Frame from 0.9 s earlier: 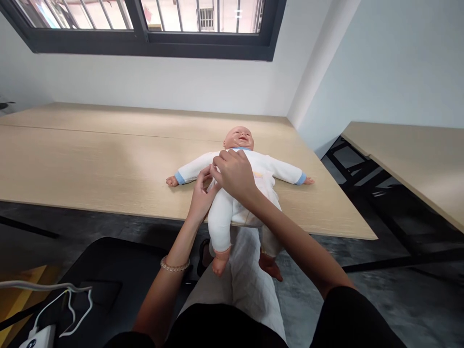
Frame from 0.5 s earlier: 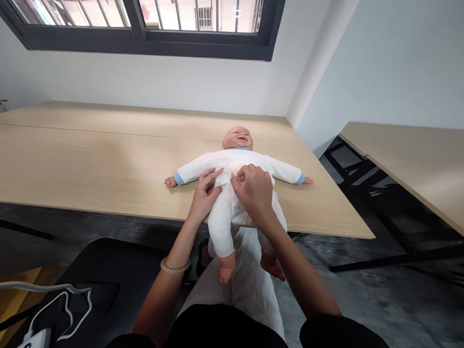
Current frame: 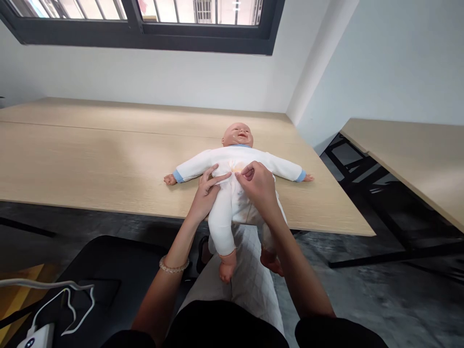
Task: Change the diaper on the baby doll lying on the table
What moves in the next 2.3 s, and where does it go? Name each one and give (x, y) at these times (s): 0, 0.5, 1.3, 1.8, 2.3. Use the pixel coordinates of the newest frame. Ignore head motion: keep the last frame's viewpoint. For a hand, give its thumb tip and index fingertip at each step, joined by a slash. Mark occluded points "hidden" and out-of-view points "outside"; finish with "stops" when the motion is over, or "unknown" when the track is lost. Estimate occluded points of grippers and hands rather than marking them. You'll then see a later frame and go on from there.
left hand: (218, 186)/(229, 174) (228, 186)/(234, 176) (243, 194)/(245, 175) (242, 192)/(241, 174) (229, 210)/(228, 197)
right hand: (238, 174)/(244, 176) (243, 177)/(245, 169) (245, 179)/(255, 177) (247, 180)/(254, 178) (249, 209)/(254, 203)

